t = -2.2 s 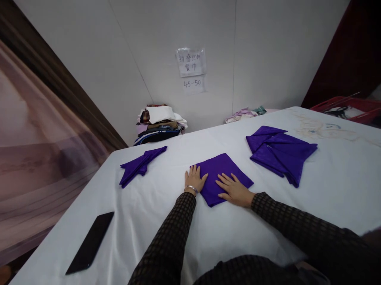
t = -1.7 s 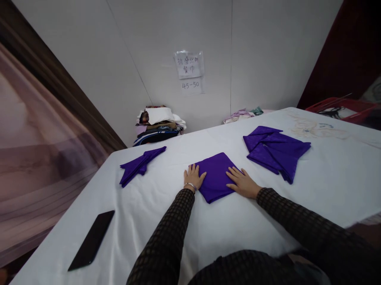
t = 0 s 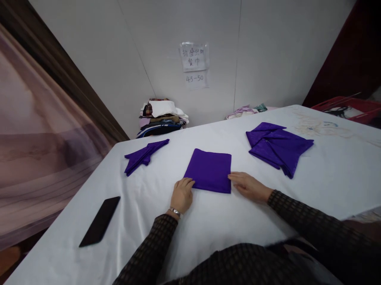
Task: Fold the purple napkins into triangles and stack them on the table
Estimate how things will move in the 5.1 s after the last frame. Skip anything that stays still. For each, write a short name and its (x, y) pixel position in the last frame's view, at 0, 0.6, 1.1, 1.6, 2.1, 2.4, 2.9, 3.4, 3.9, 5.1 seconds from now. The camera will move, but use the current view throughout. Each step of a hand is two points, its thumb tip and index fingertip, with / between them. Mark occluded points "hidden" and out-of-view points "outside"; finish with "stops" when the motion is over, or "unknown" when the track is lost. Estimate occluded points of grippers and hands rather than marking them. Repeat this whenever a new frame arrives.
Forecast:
purple napkin: (209, 170) (209, 169) (208, 170) (209, 169) (208, 169) (208, 169) (208, 170) (208, 169) (213, 186) (212, 179)
left hand: (190, 190)/(197, 183) (216, 192)/(219, 187) (215, 192)/(219, 187) (214, 192)/(218, 188) (214, 192)/(218, 187) (214, 192)/(218, 187) (213, 193)/(218, 186) (206, 189)/(214, 185) (194, 185)/(193, 176) (209, 195)/(207, 183)
right hand: (236, 185)/(225, 178) (236, 156)/(230, 153) (227, 154)/(227, 155) (229, 152)/(228, 154) (226, 156)/(228, 158) (227, 155)/(227, 157) (231, 156)/(228, 153) (233, 186)/(218, 179) (204, 185)/(194, 178) (239, 165)/(235, 165)

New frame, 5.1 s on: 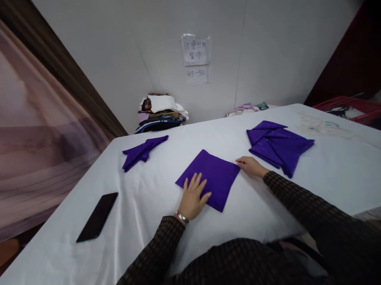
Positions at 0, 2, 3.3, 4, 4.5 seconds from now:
purple napkin: (211, 177) (207, 183) (216, 192) (216, 198) (218, 194)
left hand: (208, 193)/(206, 180) (220, 203)/(220, 202) (187, 206)/(187, 214) (186, 209)/(185, 212) (190, 210)/(189, 212)
right hand: (238, 163)/(234, 163) (223, 188)/(210, 172) (228, 198)/(221, 196) (190, 193)/(186, 179) (198, 182)/(195, 170)

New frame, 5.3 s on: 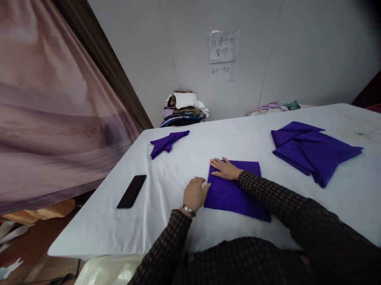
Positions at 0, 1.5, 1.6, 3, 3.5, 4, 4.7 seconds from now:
purple napkin: (235, 188) (236, 182) (236, 182) (226, 179) stops
left hand: (209, 185)/(208, 182) (250, 220)/(252, 202) (251, 219)/(252, 206) (212, 201)/(206, 184) (206, 202)/(203, 187) (205, 202)/(203, 190) (204, 204)/(203, 197)
right hand: (212, 174)/(208, 164) (273, 195)/(257, 184) (273, 196)/(257, 186) (224, 166)/(223, 167) (222, 164)/(221, 164) stops

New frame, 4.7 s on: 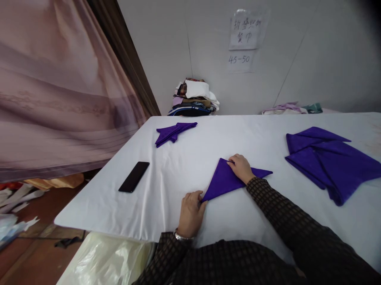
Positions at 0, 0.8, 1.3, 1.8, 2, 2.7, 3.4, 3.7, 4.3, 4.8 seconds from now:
purple napkin: (227, 177) (225, 178) (232, 173) (236, 172) (236, 173) (235, 172) (236, 170) (233, 173) (233, 176) (235, 177)
left hand: (204, 201)/(204, 194) (199, 196)/(204, 190) (234, 185)/(228, 171) (234, 185)/(227, 170) (233, 186)/(228, 170) (234, 185)/(227, 170) (229, 182)/(226, 170) (216, 174)/(225, 170) (210, 176)/(219, 177) (221, 178)/(218, 178)
right hand: (228, 162)/(228, 162) (227, 162)/(228, 162) (228, 160)/(228, 159) (248, 191)/(242, 172) (262, 177)/(257, 163) (260, 179)/(256, 166) (232, 194)/(229, 178) (223, 197)/(216, 186) (223, 194)/(214, 191) (244, 172)/(243, 168)

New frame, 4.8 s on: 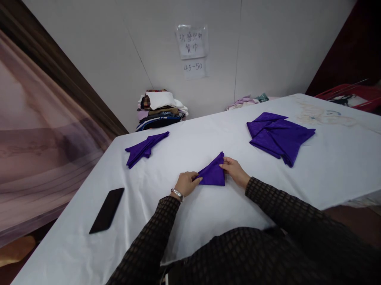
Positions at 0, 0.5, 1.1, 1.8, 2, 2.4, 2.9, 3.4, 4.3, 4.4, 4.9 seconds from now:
left hand: (202, 178)/(200, 179) (199, 174)/(199, 170) (198, 173)/(195, 167) (197, 173)/(196, 168) (198, 173)/(196, 168) (197, 174)/(195, 168) (197, 174)/(195, 168) (196, 175)/(195, 168) (189, 174)/(189, 169) (186, 174)/(186, 169) (213, 176)/(210, 167)
right hand: (219, 166)/(219, 162) (222, 161)/(219, 153) (223, 159)/(222, 148) (220, 155)/(220, 154) (221, 155)/(220, 154) (221, 154)/(220, 150) (222, 154)/(221, 148) (221, 153)/(220, 154) (220, 156)/(220, 157) (220, 158)/(221, 160) (221, 159)/(222, 160)

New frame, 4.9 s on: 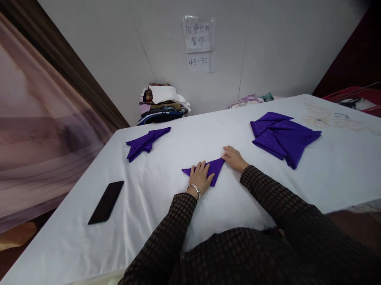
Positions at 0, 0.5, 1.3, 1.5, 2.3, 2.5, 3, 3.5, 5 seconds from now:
left hand: (213, 174)/(211, 164) (212, 174)/(210, 164) (213, 175)/(210, 164) (212, 176)/(210, 164) (184, 173)/(185, 172) (183, 174)/(184, 176) (176, 171)/(179, 173) (203, 179)/(199, 167) (209, 183)/(200, 167)
right hand: (222, 157)/(223, 158) (229, 151)/(226, 151) (214, 166)/(210, 159) (207, 177)/(207, 164) unknown

